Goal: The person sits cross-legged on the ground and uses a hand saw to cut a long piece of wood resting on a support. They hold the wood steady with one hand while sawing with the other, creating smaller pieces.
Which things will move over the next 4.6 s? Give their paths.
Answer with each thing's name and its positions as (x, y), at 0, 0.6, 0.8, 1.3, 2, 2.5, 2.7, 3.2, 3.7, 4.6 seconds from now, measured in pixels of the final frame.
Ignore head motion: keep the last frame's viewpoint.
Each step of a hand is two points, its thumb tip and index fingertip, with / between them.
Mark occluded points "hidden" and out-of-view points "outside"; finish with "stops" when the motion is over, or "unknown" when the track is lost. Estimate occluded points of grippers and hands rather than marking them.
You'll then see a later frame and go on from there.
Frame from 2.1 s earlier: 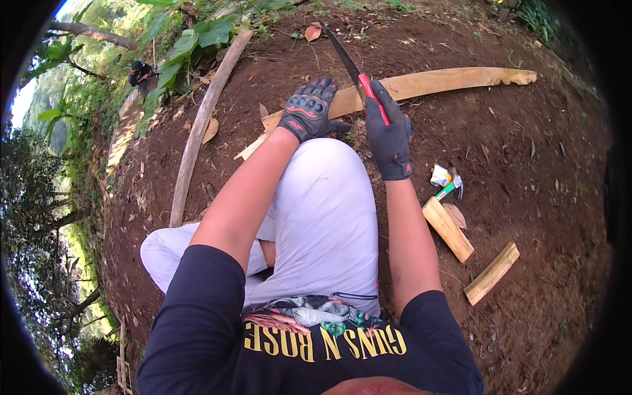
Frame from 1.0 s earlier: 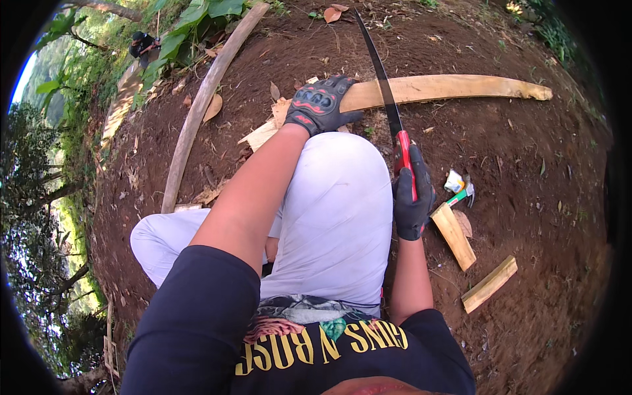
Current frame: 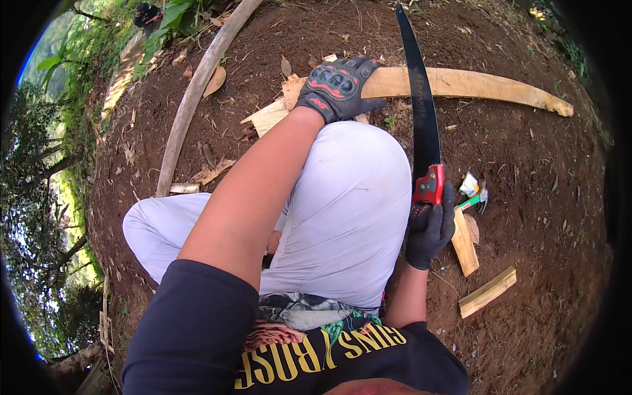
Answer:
hand saw with red handle: (426, 138) (416, 55) (415, 56) (421, 133) (418, 85) (425, 113) (414, 69) (422, 120) (416, 90) (421, 119)
right hand: (437, 206)/(446, 184) (432, 109)/(439, 87) (431, 114)/(438, 91) (427, 204)/(439, 183) (435, 140)/(441, 116) (439, 176)/(449, 150) (432, 117)/(439, 93) (434, 185)/(444, 162) (431, 141)/(439, 117) (433, 189)/(442, 165)

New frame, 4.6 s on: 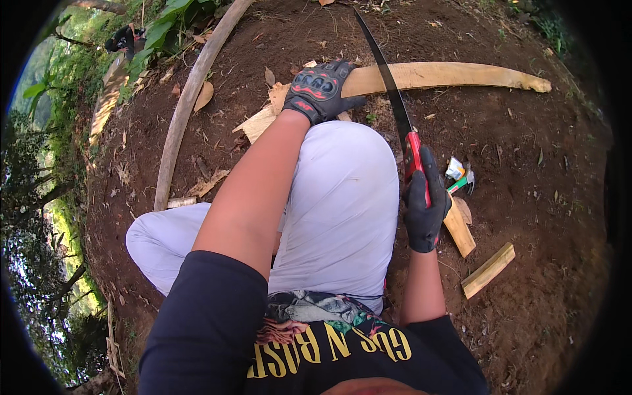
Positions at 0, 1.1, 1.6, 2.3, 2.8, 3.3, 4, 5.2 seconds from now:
hand saw with red handle: (399, 112) (399, 120) (388, 82) (389, 77) (391, 80) (396, 131) (400, 121) (400, 122)
right hand: (418, 174)/(423, 151) (414, 185)/(423, 162) (405, 132)/(412, 110) (407, 126)/(411, 104) (406, 132)/(411, 111) (406, 193)/(412, 173) (419, 182)/(425, 158) (416, 185)/(422, 162)

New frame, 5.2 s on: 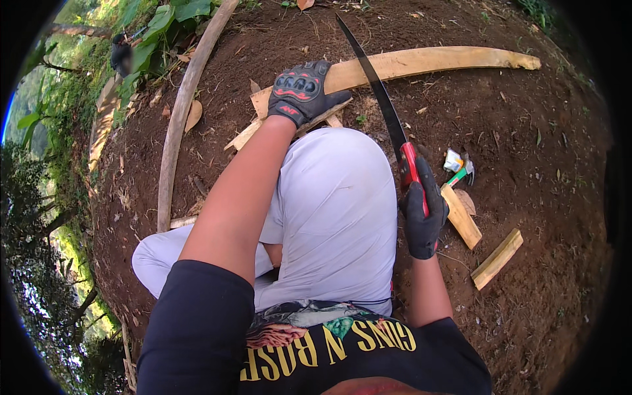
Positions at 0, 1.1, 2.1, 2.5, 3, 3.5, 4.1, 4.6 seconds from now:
hand saw with red handle: (391, 120) (367, 53) (368, 63) (392, 141) (386, 80) (379, 73) (390, 106) (366, 56)
right hand: (414, 183)/(418, 159) (385, 86)/(387, 66) (388, 107)/(391, 85) (405, 208)/(410, 187) (413, 117)/(420, 92) (402, 109)/(411, 87) (414, 164)/(422, 139) (384, 95)/(392, 73)

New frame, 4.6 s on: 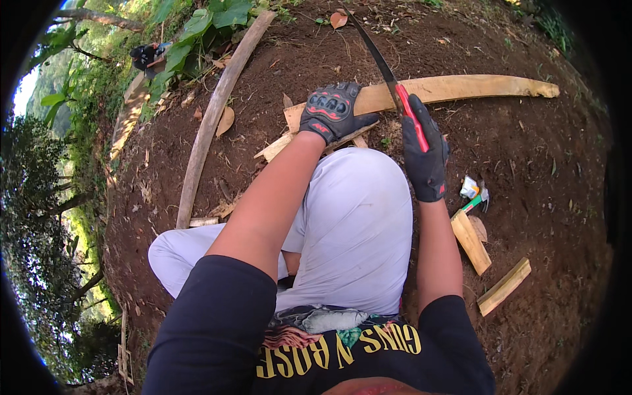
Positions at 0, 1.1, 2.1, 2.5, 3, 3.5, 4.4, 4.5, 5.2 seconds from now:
hand saw with red handle: (391, 81) (396, 99) (404, 133) (400, 120) (403, 137) (388, 70) (388, 73) (390, 72) (401, 113)
right hand: (406, 120)/(414, 99) (406, 151)/(415, 131) (411, 190)/(422, 171) (409, 173)/(419, 152) (411, 199)/(421, 179) (397, 114)/(404, 92) (403, 111)/(410, 89) (404, 109)/(411, 88) (417, 163)/(426, 138)

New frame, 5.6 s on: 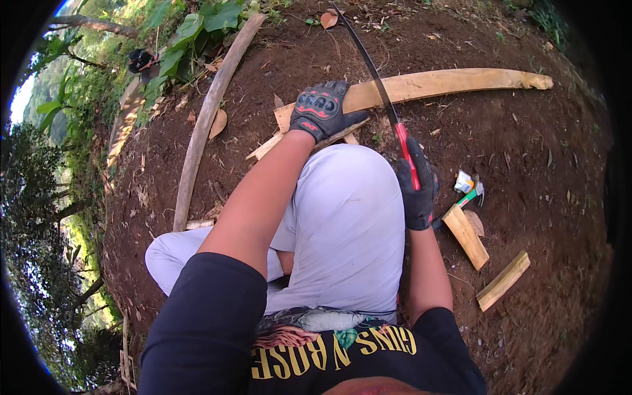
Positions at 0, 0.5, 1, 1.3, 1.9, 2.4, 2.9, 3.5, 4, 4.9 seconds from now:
hand saw with red handle: (389, 109) (403, 141) (428, 142) (434, 164) (422, 196) (417, 188) (422, 200) (435, 214) (437, 213) (399, 157)
long wooden plank: (427, 84) (428, 84) (435, 86) (459, 93) (463, 106) (444, 123) (443, 118) (441, 110) (421, 109) (386, 99)
wooden support with crosspieces: (314, 142) (314, 142) (314, 142) (314, 142) (314, 142) (314, 142) (314, 142) (314, 142) (314, 142) (299, 142)
left hand: (364, 115)/(343, 87) (363, 115)/(342, 85) (362, 117)/(341, 85) (327, 124)/(304, 95) (297, 113)/(297, 104) (300, 125)/(299, 117) (300, 127)/(300, 120) (334, 133)/(324, 116) (331, 133)/(326, 115) (294, 135)/(288, 136)
right hand: (401, 165)/(410, 143) (417, 204)/(428, 184) (447, 208)/(456, 187) (439, 232)/(453, 211) (416, 257)/(435, 235) (421, 247)/(439, 223) (435, 256)/(452, 232) (453, 281)/(470, 252) (467, 283)/(480, 250) (430, 209)/(438, 178)

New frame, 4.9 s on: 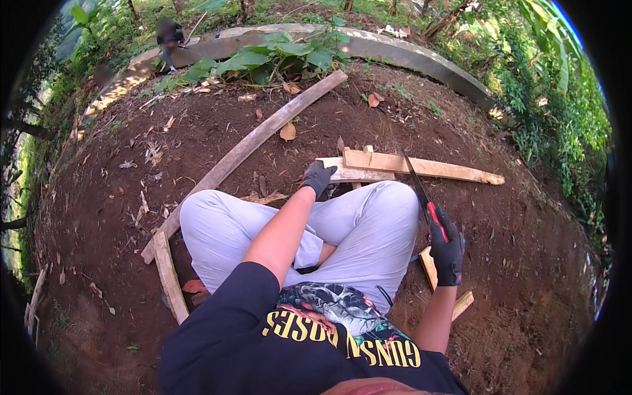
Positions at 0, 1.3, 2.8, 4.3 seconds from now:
hand saw with red handle: (421, 195) (422, 171) (421, 167) hidden
long wooden plank: (427, 168) (427, 168) (419, 138) (460, 50)
wooden support with crosspieces: (354, 171) (293, 161) (277, 148) (277, 148)
left hand: (331, 168)/(321, 167) (301, 175)/(295, 144) (330, 148)/(325, 131) (375, 174)/(369, 132)
right hand: (433, 223)/(437, 209) (391, 202)/(398, 191) (386, 201)/(392, 191) (450, 51)/(471, 42)

